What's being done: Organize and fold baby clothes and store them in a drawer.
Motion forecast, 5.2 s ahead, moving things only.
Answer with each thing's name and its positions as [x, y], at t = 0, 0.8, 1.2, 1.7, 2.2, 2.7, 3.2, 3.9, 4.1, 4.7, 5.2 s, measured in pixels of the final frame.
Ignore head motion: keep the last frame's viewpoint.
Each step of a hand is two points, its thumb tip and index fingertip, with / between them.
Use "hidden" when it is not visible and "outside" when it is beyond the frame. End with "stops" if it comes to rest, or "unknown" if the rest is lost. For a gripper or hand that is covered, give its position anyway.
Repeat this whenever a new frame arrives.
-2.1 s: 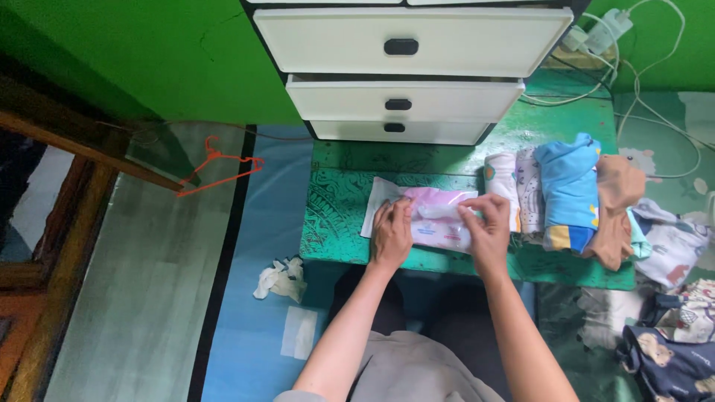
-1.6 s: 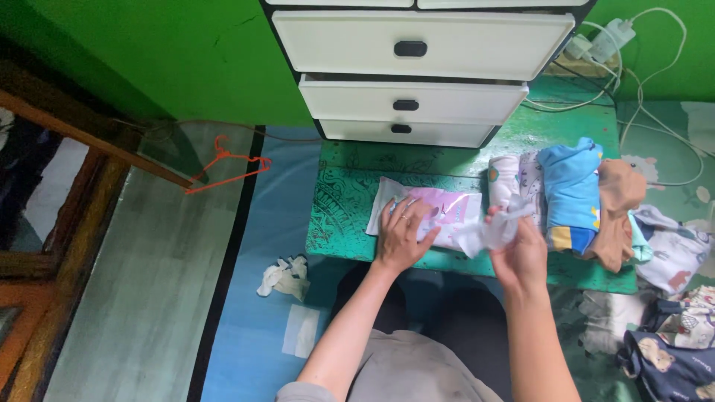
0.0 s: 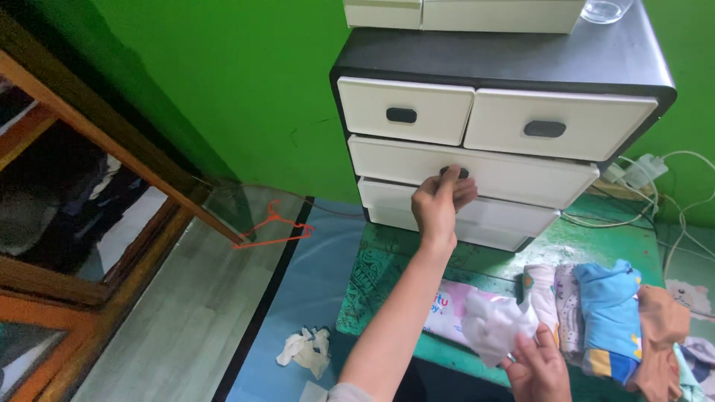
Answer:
white wet wipe: [494, 325] [531, 206] [452, 214] [368, 223] hidden hidden hidden [364, 292] [390, 280] [432, 269] [465, 260]
wide white drawer: [469, 174] [435, 237] [413, 245] [416, 236] [430, 236] [440, 249] [438, 250] [438, 271] [434, 266] [427, 249] [423, 240]
left hand: [453, 168]/[458, 178] [422, 324]/[425, 323] [347, 292]/[336, 280] [357, 297]/[338, 281] [319, 208]/[329, 171] [321, 221]/[334, 183] [323, 221]/[331, 189] [325, 232]/[339, 204] [324, 234]/[339, 206] [321, 223]/[337, 195] [316, 213]/[333, 192]
right hand: [526, 338]/[523, 314] [541, 225]/[549, 216] [432, 221]/[447, 193] [383, 210]/[356, 202] [397, 243]/[361, 228] [368, 244]/[352, 239] [447, 246]/[437, 234] [376, 298]/[355, 297] [401, 316]/[390, 314] [459, 217]/[453, 202] [461, 272]/[455, 263]

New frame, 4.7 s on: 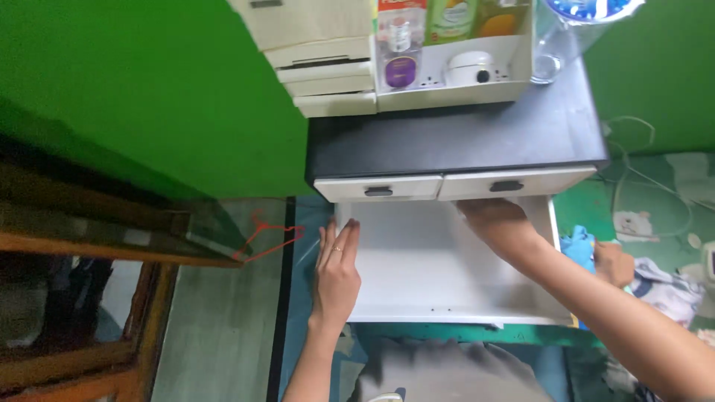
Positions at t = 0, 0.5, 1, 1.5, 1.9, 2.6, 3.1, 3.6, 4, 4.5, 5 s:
white wet wipe: [454, 278] [485, 263] [437, 291] [379, 266] [457, 311] [442, 303] [431, 297] [457, 228] hidden hidden hidden
wide white drawer: [449, 262] [447, 256] [455, 268] [455, 275] [456, 271] [459, 272] [447, 266] [451, 276] [454, 277] [447, 262] [446, 274]
left hand: [342, 254]/[354, 225] [336, 247]/[351, 223] [340, 245]/[351, 223] [334, 250]/[346, 226] [333, 251]/[346, 227] [329, 252]/[329, 226] [327, 249]/[328, 222] [330, 250]/[331, 224] [333, 253]/[331, 223] [326, 247]/[330, 220] [324, 249]/[328, 221]
right hand: [474, 219]/[466, 204] [482, 277]/[475, 267] [449, 293]/[436, 288] [397, 273]/[366, 268] [479, 314]/[463, 309] [365, 291]/[352, 286] [448, 309]/[444, 310] [469, 245]/[460, 228] [375, 220]/[361, 200] [502, 234]/[502, 225] [427, 310]/[427, 300]

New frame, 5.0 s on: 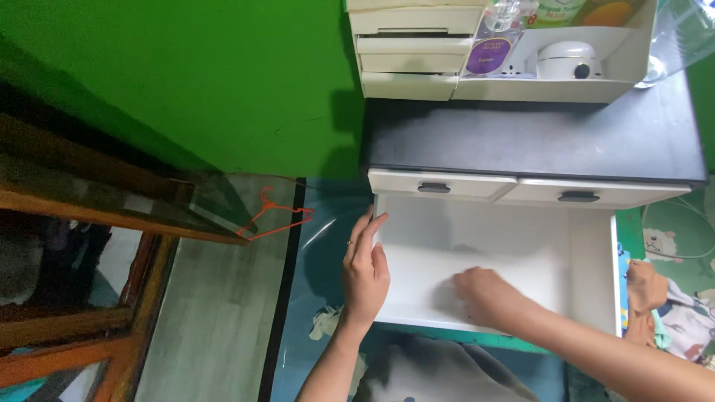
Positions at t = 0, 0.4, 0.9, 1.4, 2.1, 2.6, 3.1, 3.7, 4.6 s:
white wet wipe: hidden hidden [415, 228] [435, 222] [463, 213] [488, 213] [479, 202] [591, 196] [600, 267]
wide white drawer: [492, 268] [491, 261] [507, 271] [508, 277] [505, 271] [484, 261] stops
left hand: [374, 245]/[381, 215] [376, 245]/[379, 218] [380, 251]/[373, 217] [383, 256]/[376, 219] [382, 253]/[373, 217] [413, 239]/[414, 199] [453, 195]/[488, 160] [491, 184]/[505, 157] [483, 185]/[493, 156]
right hand: [468, 305]/[467, 294] [387, 299]/[388, 293] [427, 255]/[409, 233] [401, 229]/[385, 197] [478, 230]/[467, 198] [507, 227]/[501, 203] [507, 228]/[494, 191] [599, 230]/[604, 190] [615, 255]/[618, 243]

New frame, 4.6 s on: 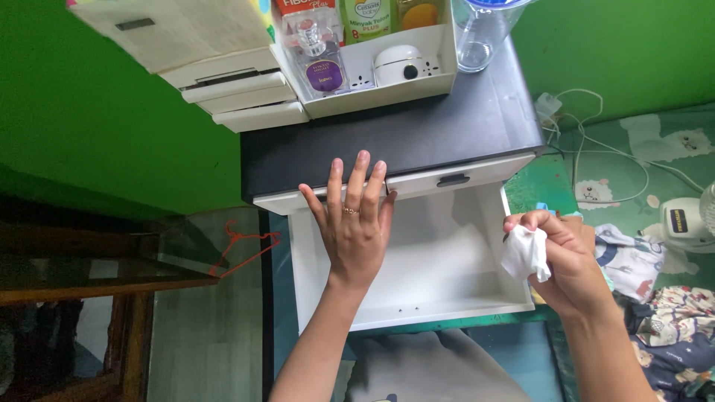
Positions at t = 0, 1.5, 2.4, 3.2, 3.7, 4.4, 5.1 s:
white wet wipe: [525, 252] [500, 143] [475, 124] [475, 124] hidden hidden hidden
left hand: [394, 193]/[384, 168] [395, 194]/[386, 168] [418, 230]/[384, 194] outside outside [691, 382]/outside [659, 378]/[683, 370]
right hand: [530, 239]/[529, 227] [515, 141]/[522, 123] [559, 292]/[598, 249] outside outside [669, 394]/outside [641, 387]/[686, 380]

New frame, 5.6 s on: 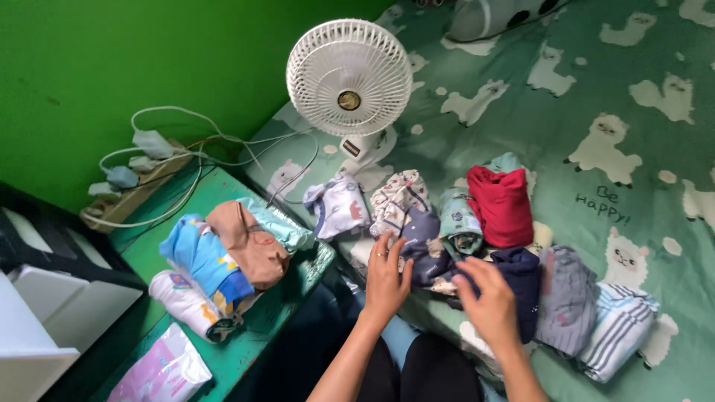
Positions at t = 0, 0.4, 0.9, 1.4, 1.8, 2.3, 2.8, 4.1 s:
navy long-sleeved baby shirt: [514, 285] [493, 285] [483, 315] [430, 310] [441, 311] [447, 312] [424, 301] [506, 307]
gray baby shorts: [566, 299] [566, 299] [566, 299] [559, 281] [563, 286] [645, 288] [658, 283] [658, 283]
blue and white striped garment: [617, 331] [617, 331] [617, 331] [617, 331] [625, 330] outside outside outside
red rolled garment: [499, 205] [499, 205] [499, 205] [499, 205] [499, 205] [499, 205] [498, 192] [481, 173]
cream rolled garment: [540, 237] [540, 237] [540, 237] [540, 237] [540, 237] [540, 237] [510, 239] [524, 203]
left hand: [412, 261]/[404, 239] [433, 260]/[418, 233] [433, 276]/[428, 260] [430, 303]/[445, 295] [441, 297]/[454, 293] [444, 281]/[461, 284] [421, 277]/[435, 273] [506, 305]/[480, 265]
right hand: [460, 278]/[464, 263] [481, 270]/[527, 244] [515, 300]/[525, 264] [516, 308]/[546, 282] [542, 317]/[566, 288] [623, 328]/[645, 296] [470, 253]/[467, 231] [529, 322]/[572, 316]

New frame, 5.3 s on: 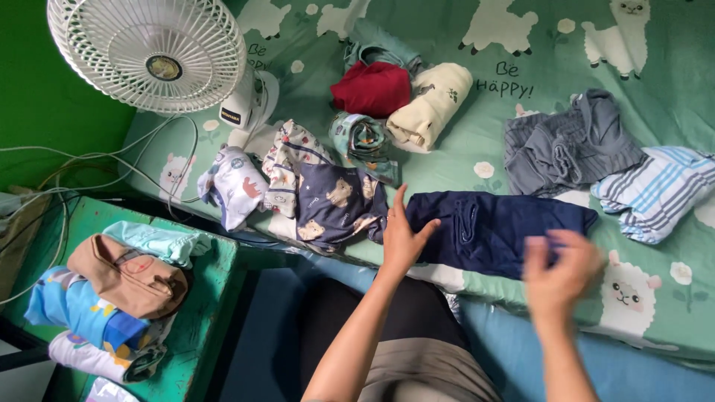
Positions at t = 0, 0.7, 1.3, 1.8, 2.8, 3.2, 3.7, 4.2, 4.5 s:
navy long-sleeved baby shirt: [492, 232] [529, 243] [499, 243] [515, 240] [585, 149] [491, 217] [556, 105] [480, 151] [497, 149]
left hand: [434, 219]/[399, 186] [441, 223]/[435, 200] [437, 247]/[425, 217] [421, 279]/[425, 266] [393, 160]/[405, 148] [388, 272]/[393, 263] [377, 113]/[381, 108] [391, 182]/[388, 176] [402, 204]/[400, 198]
right hand: [530, 238]/[557, 237] [642, 253]/[638, 226] [575, 271]/[598, 252] [580, 256]/[606, 219] unknown

